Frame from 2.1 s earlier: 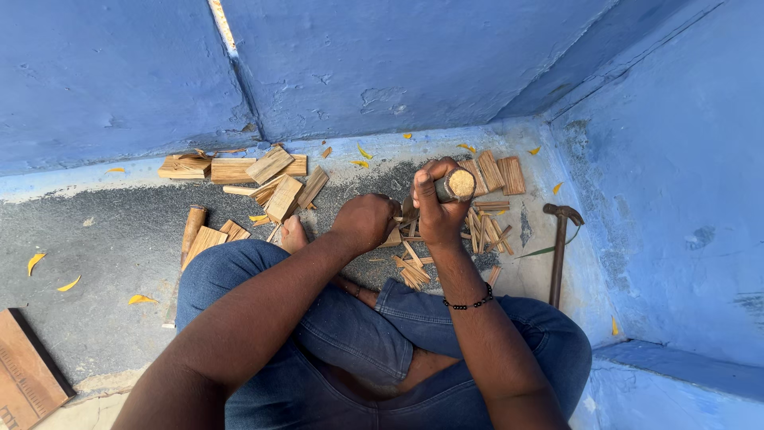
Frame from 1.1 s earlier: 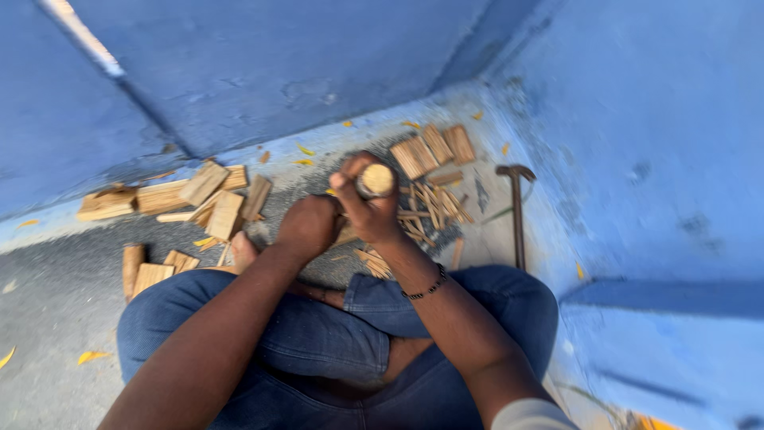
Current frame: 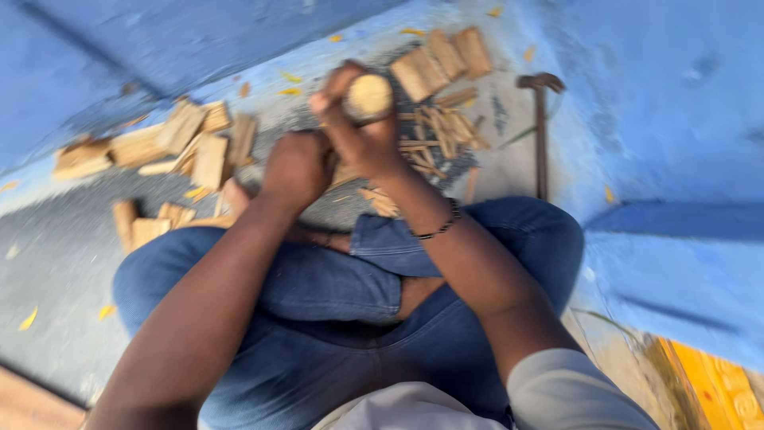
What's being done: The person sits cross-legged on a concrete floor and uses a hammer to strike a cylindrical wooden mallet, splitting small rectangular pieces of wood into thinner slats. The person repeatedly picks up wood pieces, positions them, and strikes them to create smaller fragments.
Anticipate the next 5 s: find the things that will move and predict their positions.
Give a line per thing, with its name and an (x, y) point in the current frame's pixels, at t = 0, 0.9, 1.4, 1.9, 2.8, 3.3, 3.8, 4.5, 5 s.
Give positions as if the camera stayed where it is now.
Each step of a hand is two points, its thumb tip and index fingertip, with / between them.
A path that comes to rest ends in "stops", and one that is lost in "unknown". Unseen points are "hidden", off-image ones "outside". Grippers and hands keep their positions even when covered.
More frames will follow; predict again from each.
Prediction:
large knife with a cylindrical handle: (361, 117) (355, 136) (334, 135) (341, 125) (344, 124) (357, 118) (357, 122) (353, 124) (346, 122)
left hand: (333, 155)/(328, 156) (332, 161)/(324, 163) (319, 167)/(318, 144) (320, 168)/(316, 165) (322, 156)/(325, 157) (320, 158)/(328, 154) (321, 160)/(329, 150) (325, 160)/(330, 156) (322, 154)/(323, 145)
right hand: (315, 98)/(331, 108) (312, 125)/(333, 133) (284, 121)/(311, 132) (294, 112)/(312, 116) (308, 104)/(328, 117) (327, 101)/(341, 110) (319, 107)/(335, 111) (322, 104)/(337, 112) (317, 112)/(333, 123)

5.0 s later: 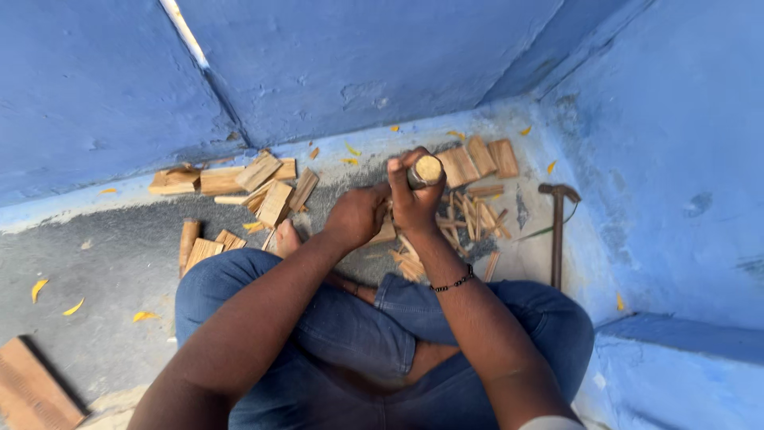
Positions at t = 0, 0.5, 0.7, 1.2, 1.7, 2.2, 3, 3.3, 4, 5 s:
large knife with a cylindrical handle: (415, 180) (506, 173) (611, 193) (562, 228) (590, 230) (586, 232) (568, 227) (568, 223) (423, 225) (417, 210)
narrow wooden slat: (388, 210) (384, 210) (404, 229) (403, 214) (428, 216) hidden hidden hidden hidden hidden
small rectangular wood piece: (464, 164) (464, 164) (464, 164) (464, 164) (464, 164) (464, 164) (474, 160) (481, 153) (390, 214) (377, 196)
left hand: (384, 204)/(386, 197) (391, 206)/(386, 202) (392, 203)/(388, 205) (382, 201)/(390, 202) (431, 208)/(431, 214) (458, 181)/(456, 157) (479, 179)/(474, 131) (500, 161)/(482, 138) (388, 196)/(393, 197) (386, 205)/(385, 210)
right hand: (395, 169)/(404, 180) (512, 145)/(524, 150) (699, 172)/(651, 185) (632, 204)/(605, 216) (662, 217)/(634, 228) (652, 213)/(629, 224) (617, 199)/(600, 214) (615, 194)/(598, 209) (395, 234)/(395, 210) (390, 217)/(393, 207)

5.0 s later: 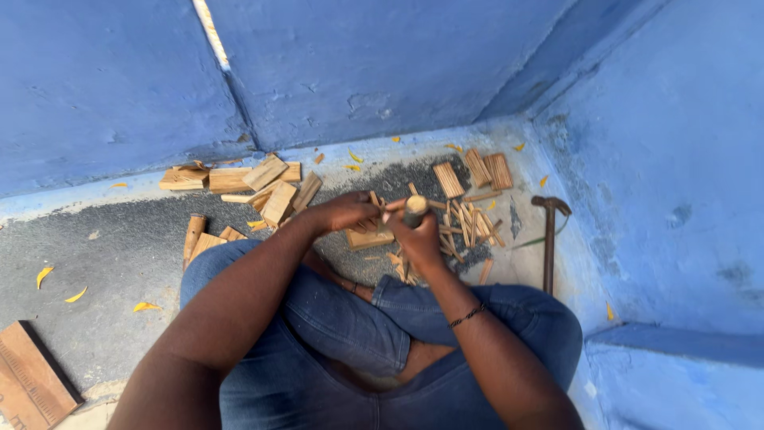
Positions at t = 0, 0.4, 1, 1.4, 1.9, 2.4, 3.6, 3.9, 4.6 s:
large knife with a cylindrical handle: (412, 215) (439, 203) (419, 173) (421, 174) (422, 172) (416, 182) (408, 193) (397, 199) (413, 199)
small rectangular wood piece: (375, 202) (373, 209) (382, 213) (384, 216) (387, 215) (387, 216) (382, 215) (377, 217) (384, 217)
left hand: (383, 209)/(381, 216) (374, 225)/(372, 202) (381, 227)/(377, 202) (382, 229)/(384, 204) (386, 225)/(388, 199) (378, 225)/(383, 202) (376, 222)/(377, 203) (375, 227)/(376, 204) (376, 223)/(380, 197)
right hand: (386, 221)/(390, 212) (430, 184)/(431, 190) (409, 151)/(407, 158) (411, 150)/(410, 155) (412, 149)/(413, 154) (401, 163)/(406, 172) (396, 174)/(403, 182) (384, 181)/(390, 186) (404, 184)/(407, 187)

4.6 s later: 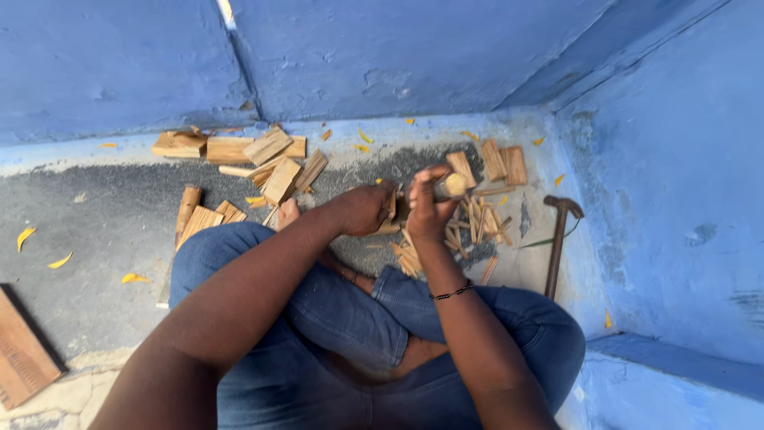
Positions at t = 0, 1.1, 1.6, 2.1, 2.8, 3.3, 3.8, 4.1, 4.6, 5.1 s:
large knife with a cylindrical handle: (430, 192) (425, 191) (410, 185) (449, 180) (448, 182) (449, 183) (441, 187) (439, 181) (445, 177) (445, 175)
small rectangular wood piece: (393, 204) (388, 198) (386, 196) (385, 194) (380, 191) (393, 195) (393, 201) stops
left hand: (385, 212)/(391, 183) (382, 208)/(385, 182) (382, 207)/(382, 199) (388, 209)/(376, 193) (375, 211)/(388, 176) (389, 218)/(399, 184) (387, 223)/(396, 185) stops
right hand: (422, 174)/(424, 178) (414, 173)/(416, 179) (390, 171)/(394, 178) (443, 157)/(445, 164) (441, 159)/(441, 168) (445, 159)/(444, 169) (432, 166)/(431, 169) (436, 160)/(433, 165) (443, 156)/(441, 161) (442, 153)/(438, 159)

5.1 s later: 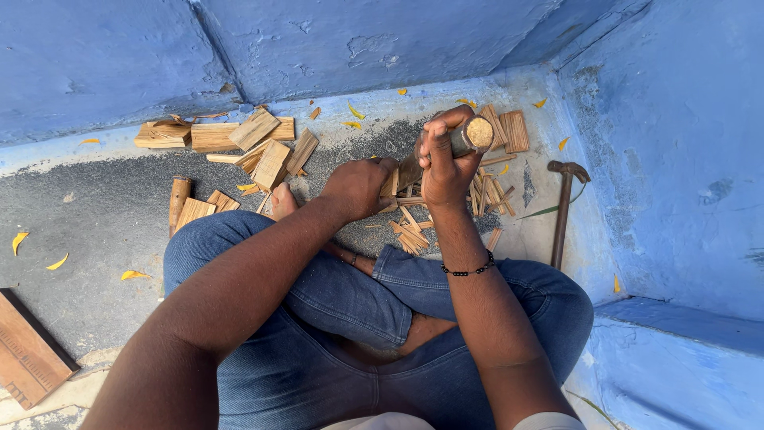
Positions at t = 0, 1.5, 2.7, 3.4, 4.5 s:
large knife with a cylindrical handle: (444, 147) (458, 152) (444, 156) (426, 164) (431, 164)
left hand: (390, 202)/(391, 167) (387, 200)/(390, 166) (386, 204)/(384, 179) (389, 197)/(388, 171) (390, 184)/(380, 172)
right hand: (439, 124)/(436, 131) (447, 127)/(449, 141) (428, 135)/(430, 148) (414, 139)/(418, 150) (428, 138)/(429, 148)

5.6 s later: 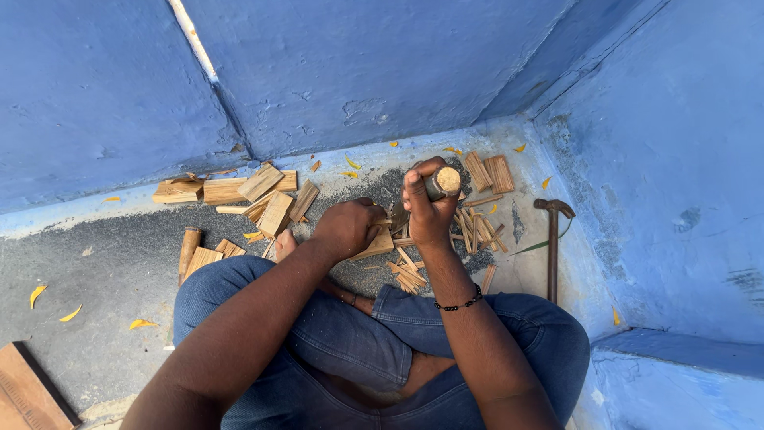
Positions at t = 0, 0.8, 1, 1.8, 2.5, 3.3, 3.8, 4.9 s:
large knife with a cylindrical handle: (425, 195) (398, 197) (394, 203) (393, 206) (414, 187) (416, 187) (418, 186) (429, 197)
small rectangular wood piece: (382, 222) (374, 209) (372, 209) (374, 216) (382, 224) (379, 227) (377, 227) (386, 220)
left hand: (378, 228)/(381, 216) (376, 208)/(370, 217) (375, 208)/(371, 215) (367, 212)/(365, 199) (375, 229)/(377, 221) (376, 234)/(382, 221) (375, 235)/(384, 219) (376, 224)/(380, 219)
right hand: (412, 173)/(416, 183) (383, 196)/(388, 195) (377, 213)/(387, 212) (376, 225)/(385, 222) (393, 177)/(403, 189) (396, 172)/(400, 188) (398, 171)/(400, 187) (410, 176)/(416, 191)

